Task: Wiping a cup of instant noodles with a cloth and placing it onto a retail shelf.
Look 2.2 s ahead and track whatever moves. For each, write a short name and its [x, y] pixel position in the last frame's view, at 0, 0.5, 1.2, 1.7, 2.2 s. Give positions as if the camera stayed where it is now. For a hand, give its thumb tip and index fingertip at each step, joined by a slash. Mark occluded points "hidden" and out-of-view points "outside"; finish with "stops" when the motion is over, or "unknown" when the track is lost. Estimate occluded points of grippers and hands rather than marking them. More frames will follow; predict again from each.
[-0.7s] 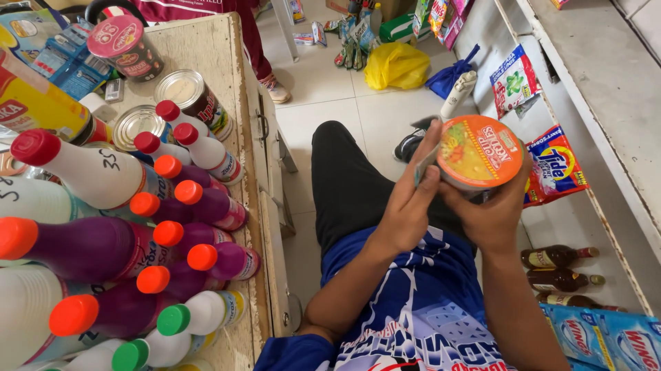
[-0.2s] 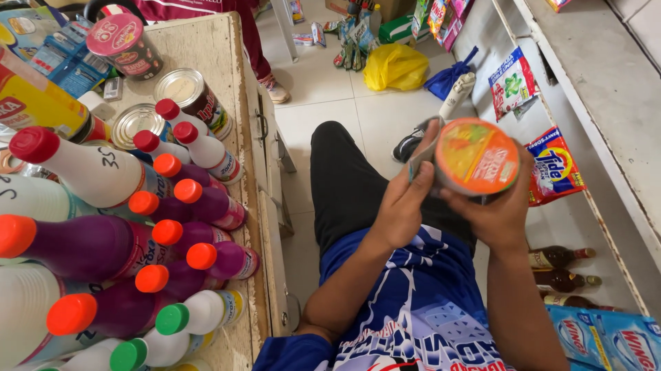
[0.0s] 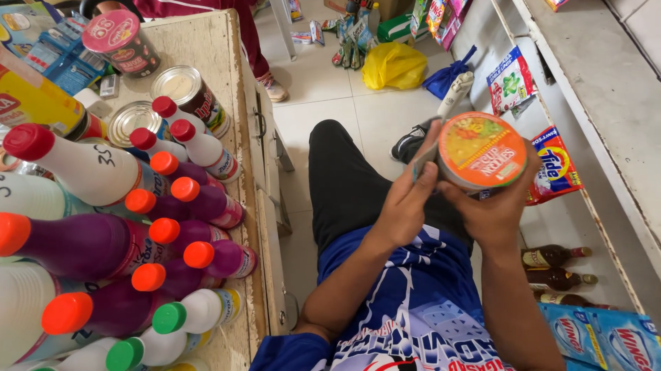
orange-lidded instant noodle cup: [481, 155] [465, 148] [473, 154] [477, 152] [479, 151]
small grey wiping cloth: [424, 163] [412, 153] [418, 158] [423, 162] [425, 164]
left hand: [434, 166]/[438, 126] [421, 160]/[423, 121] [427, 163]/[431, 123] [430, 167]/[433, 126] [434, 172]/[436, 130]
right hand: [440, 188]/[518, 136] [427, 187]/[489, 133] [438, 182]/[514, 138] stops

